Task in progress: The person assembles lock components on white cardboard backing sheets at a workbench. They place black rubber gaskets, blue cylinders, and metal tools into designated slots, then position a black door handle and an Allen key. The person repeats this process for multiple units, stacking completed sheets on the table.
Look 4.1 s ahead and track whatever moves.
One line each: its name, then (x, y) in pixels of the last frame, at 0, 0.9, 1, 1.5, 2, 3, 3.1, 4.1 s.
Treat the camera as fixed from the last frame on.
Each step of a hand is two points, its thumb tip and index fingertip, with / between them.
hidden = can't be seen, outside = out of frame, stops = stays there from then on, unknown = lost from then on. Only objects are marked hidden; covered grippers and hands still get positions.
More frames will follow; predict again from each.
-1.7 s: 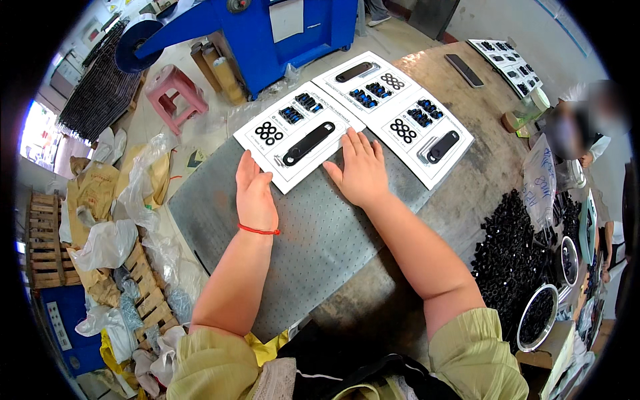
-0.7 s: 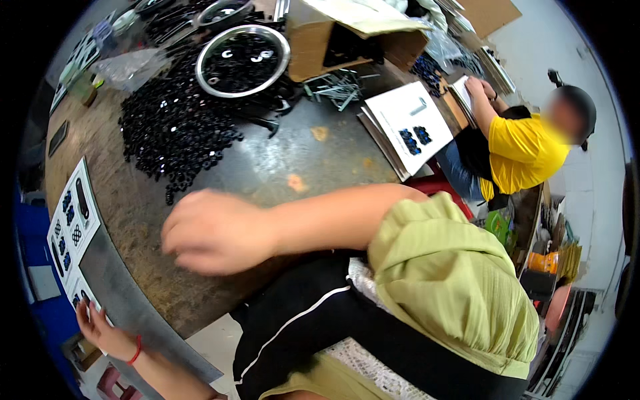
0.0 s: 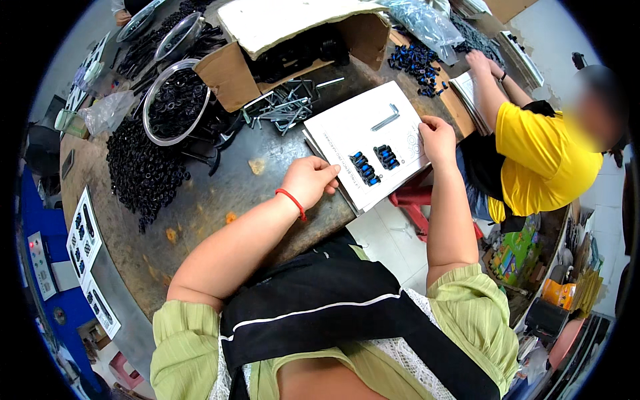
white hardware backing card: (372, 143) (227, 247) (222, 254) stops
left hand: (338, 167)/(334, 177) (194, 288)/(198, 292) (190, 292)/(194, 295) (175, 287)/(175, 293) (165, 285)/(168, 292) (227, 268)/(224, 266) (230, 266)/(227, 264) (231, 266)/(229, 264)
right hand: (421, 124)/(422, 119) (263, 227)/(267, 215) (252, 234)/(256, 226) (210, 185)/(213, 179) (176, 114)/(177, 111) (248, 254)/(250, 250) (250, 257)/(253, 252) (242, 259)/(239, 254)

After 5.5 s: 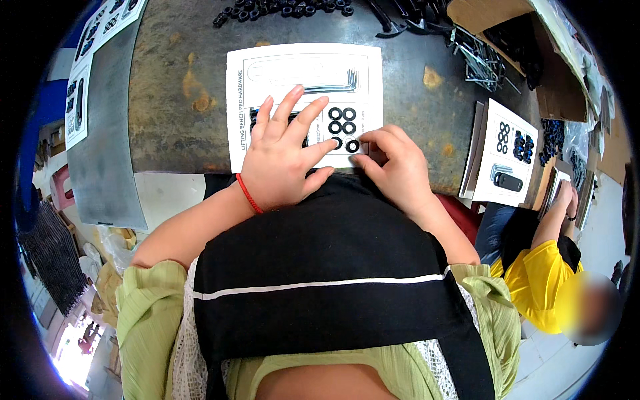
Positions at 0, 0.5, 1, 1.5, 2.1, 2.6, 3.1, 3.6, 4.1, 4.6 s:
flat black handle plate: hidden hidden hidden hidden (478, 45) (253, 72) (290, 142) (306, 118) (278, 77) (290, 68)
flat black handle plate: hidden hidden hidden hidden (477, 46) (354, 47) (324, 146) (313, 116) (281, 78) (293, 68)
left hand: (323, 172)/(331, 148) (297, 134)/(303, 100) (196, 60)/(190, 48) (200, 55)/(193, 44) (326, 84)/(335, 51) (258, 55)/(296, 63) (289, 92)/(330, 150) (313, 137)/(312, 109) (277, 99)/(276, 69) (285, 78)/(292, 52)
right hand: (358, 158)/(364, 147) (377, 113)/(386, 100) (480, 37)/(486, 43) (489, 42)/(495, 40) (510, 83)/(501, 81) (409, 78)/(395, 63) (382, 103)/(359, 93) (348, 106)/(334, 76) (355, 104)/(364, 51) (381, 94)/(390, 66)

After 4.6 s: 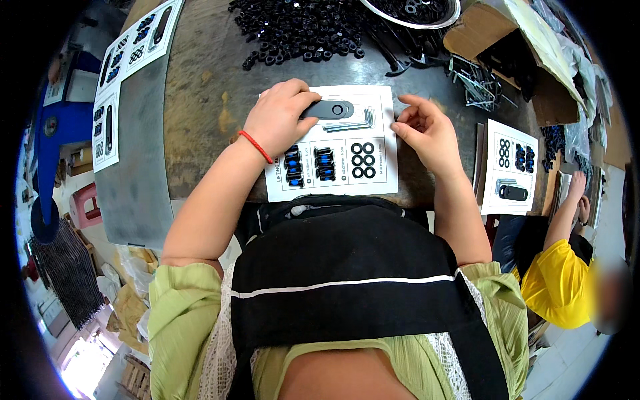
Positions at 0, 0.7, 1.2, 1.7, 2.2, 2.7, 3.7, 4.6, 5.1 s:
white hardware backing card: (331, 141) (331, 141) (331, 141) (331, 141) (331, 141) (329, 142) (334, 151) (217, 188) (143, 238)
bunch of black washers: (363, 160) (363, 160) (363, 160) (363, 160) (363, 160) (363, 160) (368, 175) (267, 180) (158, 213)
flat black handle plate: (316, 110) (316, 104) (250, 99) (298, 112) (310, 111) (313, 114) (319, 130) (181, 187) (120, 246)
flat black handle plate: (318, 110) (328, 108) (318, 98) (326, 114) (326, 114) (326, 114) (334, 129) (201, 167) (126, 235)
left hand: (312, 118)/(316, 96) (318, 113)/(320, 93) (256, 106)/(250, 88) (300, 119)/(304, 100) (312, 119)/(315, 102) (276, 147)/(273, 119) (302, 200)/(266, 157) (175, 253)/(177, 212) (146, 291)/(141, 272)
right hand: (392, 127)/(397, 101) (389, 128)/(392, 107) (343, 108)/(340, 98) (369, 92)/(370, 81) (395, 114)/(398, 103) (398, 162)/(400, 138) (388, 196)/(397, 159) (313, 169)/(296, 141) (159, 203)/(147, 192)

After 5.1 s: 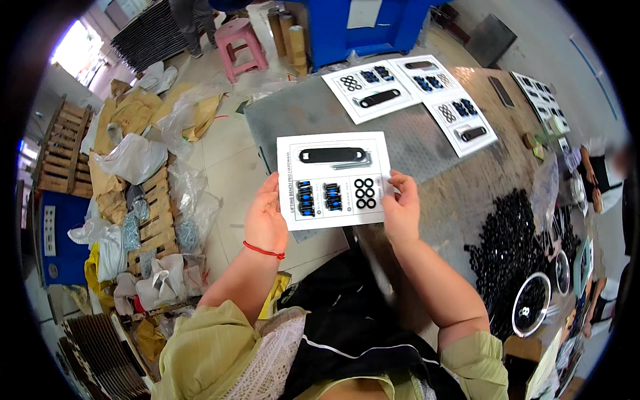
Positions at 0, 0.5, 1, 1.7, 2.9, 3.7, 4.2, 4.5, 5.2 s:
white hardware backing card: (334, 179) (299, 152) (301, 148) (296, 123) (296, 117) (314, 108) stops
white hardware backing card: (472, 398) (472, 398) (472, 398) (472, 398) (472, 398) (472, 398) (473, 392) (476, 388) (468, 273)
bunch of black washers: (365, 193) (325, 152) (327, 148) (320, 120) (322, 115) hidden hidden hidden (328, 107)
flat black handle plate: (331, 155) (291, 132) (291, 129) (287, 106) (288, 100) (298, 93) stops
flat black handle plate: (334, 155) (293, 133) (293, 130) (289, 106) (290, 100) (299, 93) stops
left hand: (270, 192)/(280, 174) (248, 166)/(251, 156) (257, 179)/(259, 174) (256, 149)/(247, 149) (234, 152)/(235, 152) (477, 377)/(478, 370) (474, 383)/(473, 380) (476, 378)/(475, 375) (439, 273)/(437, 267)
right hand: (383, 198)/(388, 181) (334, 150)/(339, 134) (330, 195)/(338, 161) (319, 158)/(333, 128) (333, 151)/(342, 127) outside outside outside (503, 292)/(504, 285)

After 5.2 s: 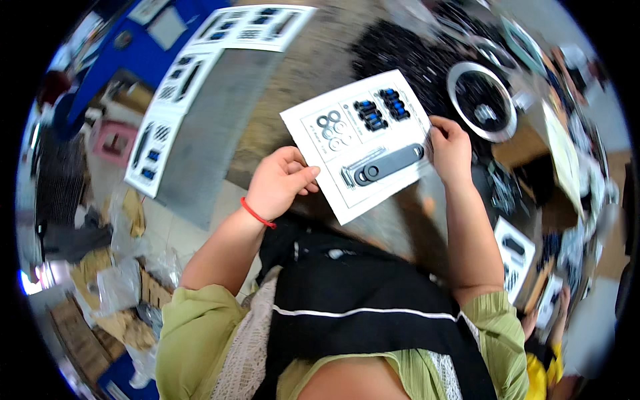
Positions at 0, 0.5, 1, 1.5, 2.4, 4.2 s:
white hardware backing card: (362, 142) (247, 106) (236, 98) (237, 91) (233, 86) (224, 94)
white hardware backing card: (512, 258) hidden hidden hidden hidden (462, 181)
left hand: (316, 169)/(314, 165) (223, 141)/(218, 150) (217, 129)/(209, 142) (238, 145)/(207, 124) (235, 136)/(206, 119) (413, 193)/(409, 184)
right hand: (433, 128)/(429, 121) (288, 66)/(285, 64) (270, 65)/(265, 57) (271, 102)/(281, 75) (263, 98)/(277, 69) (504, 196)/(507, 186)

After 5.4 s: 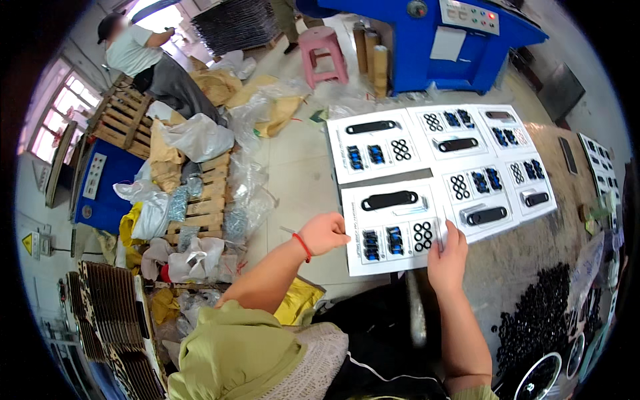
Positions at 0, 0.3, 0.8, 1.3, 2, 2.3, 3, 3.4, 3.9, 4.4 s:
white hardware backing card: (393, 225) (391, 223) (395, 219) (394, 214) (395, 211) (393, 207) (466, 248) stops
left hand: (350, 240)/(343, 235) (348, 238)/(340, 233) (345, 221)/(344, 229) (346, 216)/(346, 229) (345, 212)/(348, 223) (343, 210)/(350, 218) (418, 211)/(418, 215) outside outside outside/(486, 396)
right hand: (437, 246)/(450, 223) (428, 255)/(442, 230) (410, 280)/(435, 255) (413, 269)/(437, 245) (413, 268)/(437, 243) unknown

